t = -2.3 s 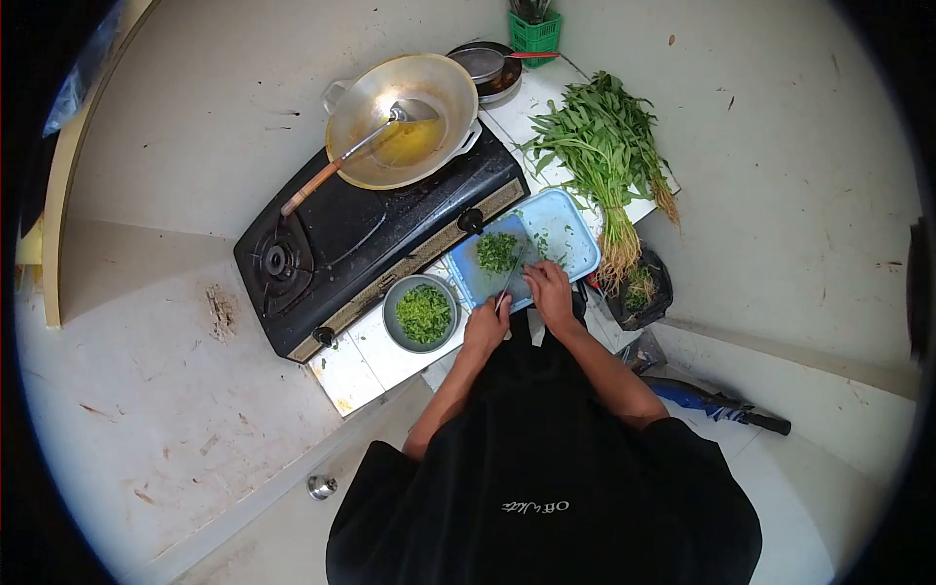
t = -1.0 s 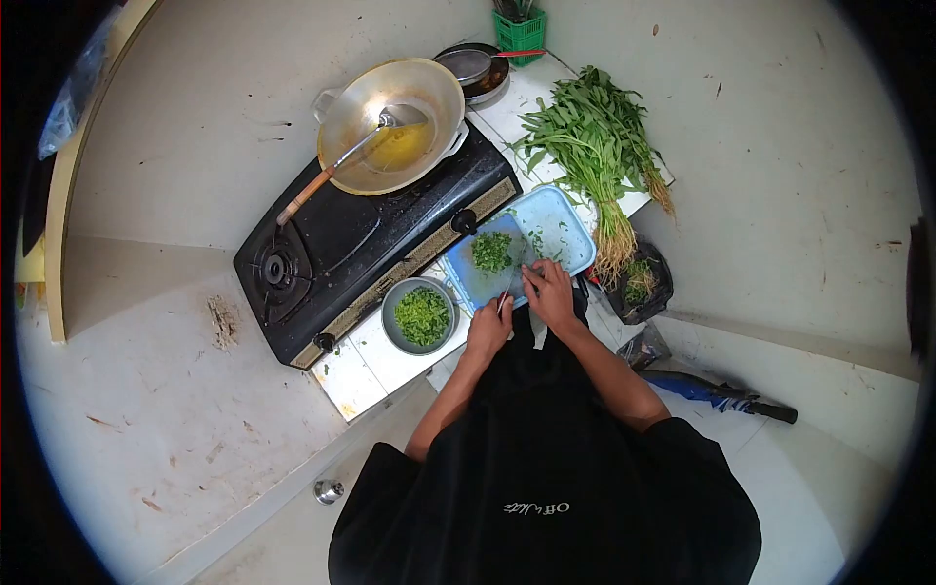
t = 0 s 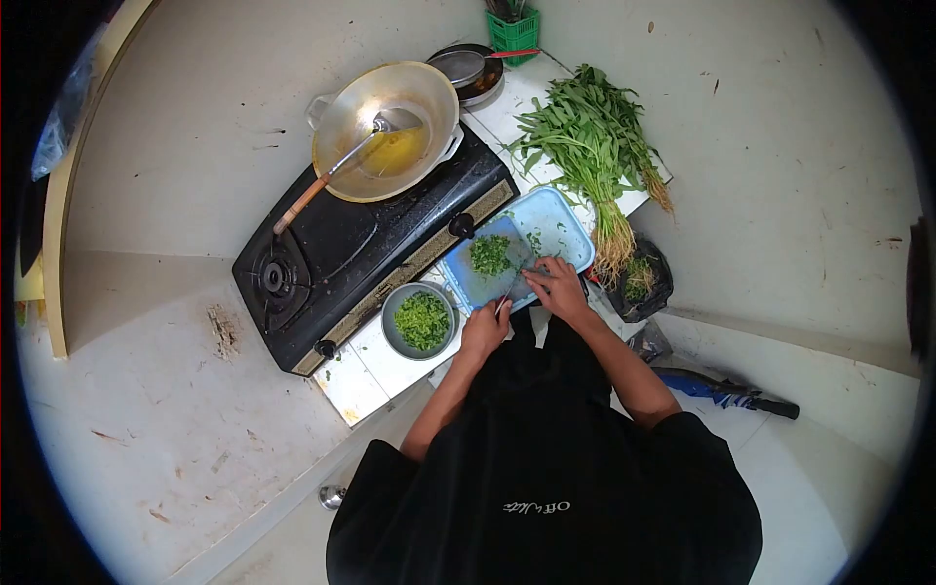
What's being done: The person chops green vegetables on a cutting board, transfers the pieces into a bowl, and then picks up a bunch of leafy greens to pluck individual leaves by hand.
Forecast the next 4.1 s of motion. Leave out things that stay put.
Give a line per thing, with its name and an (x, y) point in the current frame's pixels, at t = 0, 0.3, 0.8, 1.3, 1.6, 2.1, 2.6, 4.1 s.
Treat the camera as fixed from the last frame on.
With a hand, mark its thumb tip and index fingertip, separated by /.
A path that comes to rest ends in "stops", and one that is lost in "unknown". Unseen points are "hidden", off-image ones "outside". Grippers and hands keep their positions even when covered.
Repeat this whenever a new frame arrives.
red-handled kitchen knife: (512, 287) (509, 285) (508, 285) (513, 293) (514, 291) (512, 297) (496, 284) (471, 289)
left hand: (509, 300)/(499, 307) (507, 297)/(499, 305) (508, 296)/(499, 302) (511, 306)/(506, 311) (511, 307)/(500, 312) (509, 310)/(500, 313) (498, 297)/(491, 306) (477, 309)/(465, 319)
right hand: (533, 281)/(527, 270) (529, 285)/(524, 269) (528, 287)/(524, 270) (528, 290)/(525, 271) (525, 290)/(526, 271) (529, 289)/(528, 272) (524, 284)/(520, 275) (482, 249)/(480, 234)

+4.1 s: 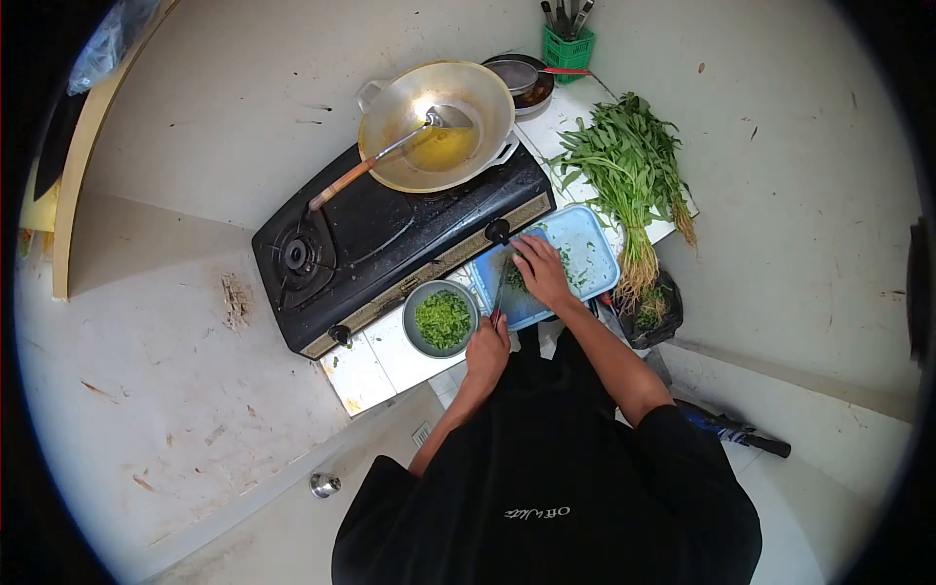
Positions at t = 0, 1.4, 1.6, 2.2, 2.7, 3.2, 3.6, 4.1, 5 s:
red-handled kitchen knife: (499, 294) (497, 292) (497, 292) (506, 294) (503, 292) (539, 306) (521, 298) (504, 298) (512, 299)
pile of chopped greens: (519, 273) (520, 276) (523, 274) (532, 266) (432, 316) hidden hidden hidden hidden
left hand: (503, 315)/(489, 323) (499, 314)/(491, 318) (500, 313)/(491, 318) (507, 313)/(497, 319) (510, 321)/(498, 313) (528, 331)/(523, 319) (517, 314)/(509, 318) (505, 311)/(500, 316) (514, 328)/(506, 322)
right hand: (516, 256)/(515, 242) (517, 281)/(507, 265) (527, 279)/(510, 263) (533, 250)/(522, 238) (425, 321)/(418, 302) (449, 302)/(446, 295) (529, 247)/(523, 243) (522, 281)/(512, 261) (443, 334)/(429, 321)

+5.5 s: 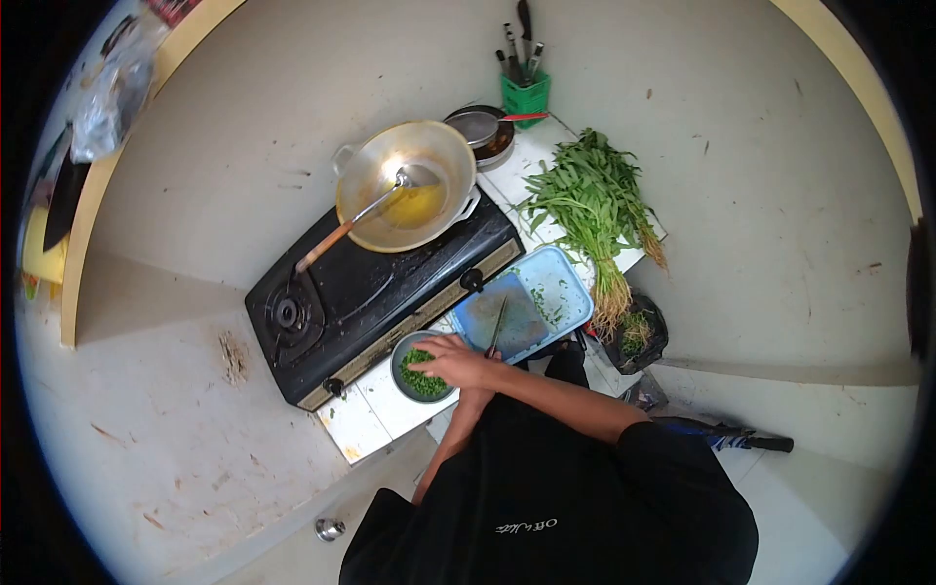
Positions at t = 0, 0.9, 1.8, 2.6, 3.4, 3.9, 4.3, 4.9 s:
red-handled kitchen knife: (497, 331) (551, 283) hidden hidden hidden hidden (588, 287) (588, 287)
single water spinach stalk: hidden hidden hidden hidden hidden (577, 164) (597, 165) (561, 237)
left hand: (495, 358)/(487, 352) (517, 310)/(500, 293) (600, 225)/(589, 227) (591, 203)/(589, 209) (579, 194)/(578, 199) (551, 167)/(552, 173) (556, 133)/(559, 146) (506, 259)/(504, 261)
right hand: (428, 373)/(411, 364) (600, 261)/(612, 254) (599, 263)/(611, 257) (596, 264)/(607, 254) (596, 268)/(607, 251) (601, 281)/(612, 262) (604, 287)/(614, 268) (605, 277)/(609, 262)

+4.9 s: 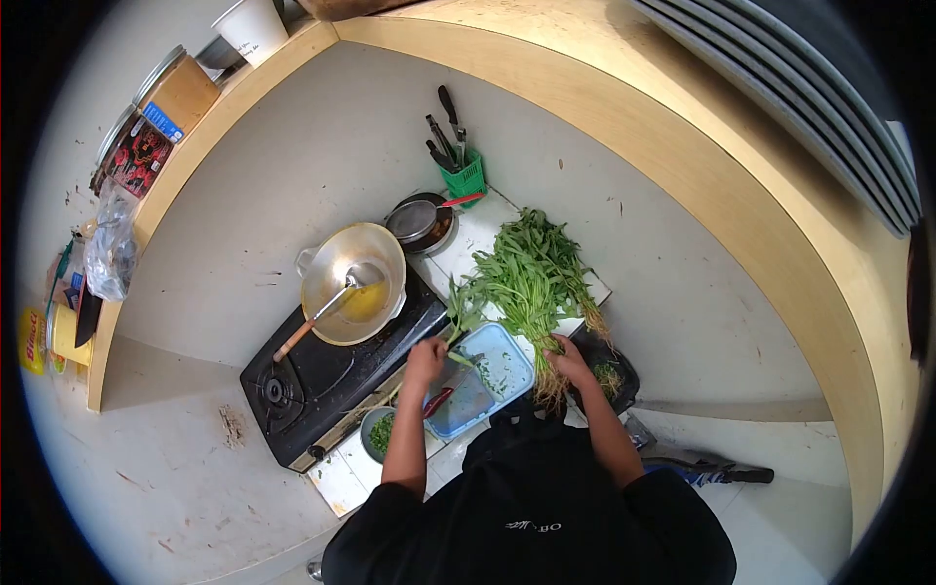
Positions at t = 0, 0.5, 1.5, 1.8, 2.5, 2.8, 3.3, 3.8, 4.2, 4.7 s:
large bunch of water spinach: (529, 303) (522, 303) (505, 296) stops
small darker bunch of leafy greens: (563, 263) (563, 263) (564, 258) (565, 241) (553, 261) stops
single water spinach stalk: (449, 341) (449, 373) stops
left hand: (441, 344)/(441, 346) (510, 328)/(508, 323) (527, 304)/(518, 298) (512, 300)/(505, 295) (503, 292)/(503, 292) (502, 279)/(501, 288) (494, 281)/(492, 288) (499, 291)/(495, 292) (489, 280)/(484, 281) (518, 325)/(513, 323)
right hand: (543, 347)/(550, 330) (541, 359)/(552, 336) (578, 296)/(585, 297) (586, 279)/(595, 274) (531, 333)/(542, 313) (533, 336)/(543, 316) (530, 338)/(541, 317) (528, 335)/(534, 312) stops

